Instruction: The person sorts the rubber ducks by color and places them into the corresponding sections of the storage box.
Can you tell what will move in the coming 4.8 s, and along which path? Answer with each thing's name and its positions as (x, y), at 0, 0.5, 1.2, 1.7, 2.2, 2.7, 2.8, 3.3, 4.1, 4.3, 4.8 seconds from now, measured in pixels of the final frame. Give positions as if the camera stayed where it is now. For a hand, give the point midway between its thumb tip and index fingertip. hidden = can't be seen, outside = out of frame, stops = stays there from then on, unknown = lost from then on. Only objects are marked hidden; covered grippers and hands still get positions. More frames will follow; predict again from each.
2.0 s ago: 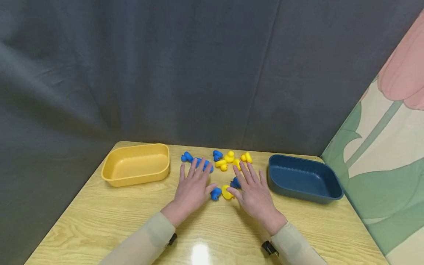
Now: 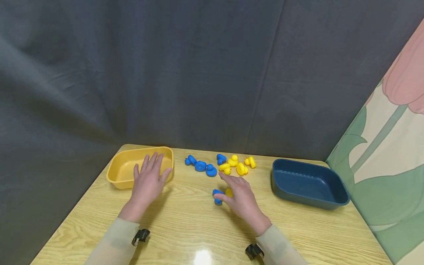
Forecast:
yellow plastic tray: (140, 167) (140, 167) (140, 167) (140, 167) (141, 168) (142, 168) (143, 168) (150, 170) stops
blue rubber duck: (217, 197) (217, 197) (217, 197) (219, 196) (219, 196) (219, 195) (219, 195) (218, 188) (196, 169) (191, 169) (177, 168)

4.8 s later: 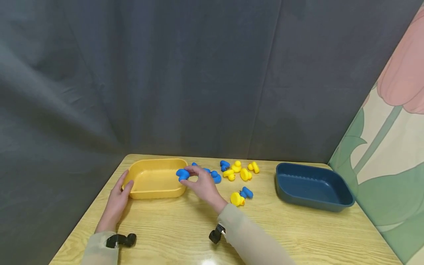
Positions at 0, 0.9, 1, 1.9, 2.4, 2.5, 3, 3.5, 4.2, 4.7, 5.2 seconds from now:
blue rubber duck: (183, 174) (169, 186) stops
blue rubber duck: (246, 193) (246, 193) (246, 193) (246, 193) (246, 193) (246, 193) (246, 193) (246, 193) (245, 191) (244, 186) (234, 177)
right hand: (186, 175) (183, 177) (184, 177) (216, 173) (241, 176) (245, 177) (251, 186) (251, 190) (252, 189) (252, 183) (242, 175)

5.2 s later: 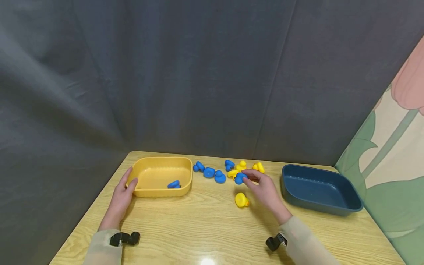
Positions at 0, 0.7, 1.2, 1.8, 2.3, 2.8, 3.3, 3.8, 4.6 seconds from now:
blue rubber duck: (240, 178) (211, 177) (195, 177) (184, 177) (180, 179) (183, 180) stops
right hand: (247, 176) (218, 174) (201, 174) (191, 174) (188, 175) (191, 174) (207, 164) (226, 157) (232, 162)

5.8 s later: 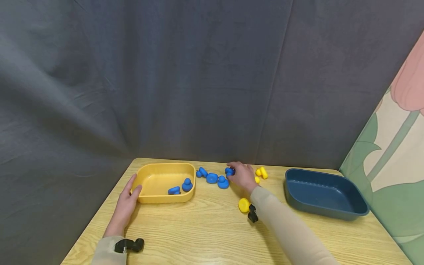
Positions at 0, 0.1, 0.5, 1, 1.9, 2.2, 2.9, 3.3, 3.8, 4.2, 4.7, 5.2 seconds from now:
blue rubber duck: (230, 172) (230, 171) (230, 172) (227, 166) (201, 169) (192, 173) (185, 190) stops
right hand: (233, 171) (233, 172) (233, 172) (229, 166) (203, 169) (195, 173) (188, 176) (202, 171) (218, 169) (226, 172) (227, 174) (227, 177)

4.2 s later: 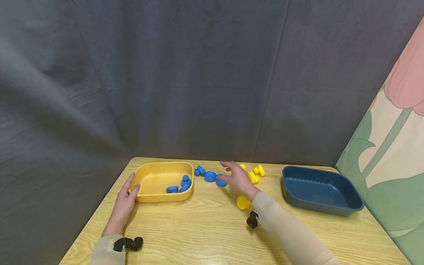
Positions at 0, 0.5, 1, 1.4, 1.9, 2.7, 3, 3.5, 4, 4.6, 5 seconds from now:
blue rubber duck: (221, 181) (221, 181) (221, 181) (221, 180) (222, 180) (220, 170) (214, 168) (196, 170) (185, 175) (177, 174) (177, 174)
right hand: (224, 170) (225, 173) (225, 176) (225, 178) (225, 180) (222, 171) (217, 169) (200, 171) (188, 176) (190, 175) (202, 170)

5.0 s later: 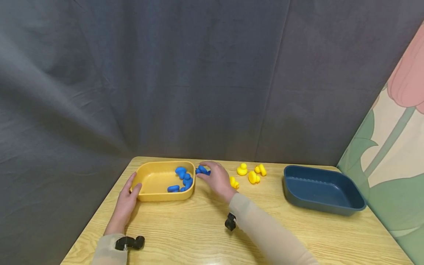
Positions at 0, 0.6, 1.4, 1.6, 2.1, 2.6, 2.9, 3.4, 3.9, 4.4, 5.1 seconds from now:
blue rubber duck: (212, 175) (212, 175) (211, 175) (211, 175) (211, 175) (211, 175) (209, 174) (201, 173) (193, 174) (186, 176) (176, 180)
right hand: (203, 169) (215, 168) (215, 173) (215, 174) (216, 175) (216, 175) (214, 173) (206, 173) (198, 173) (191, 175) (197, 168)

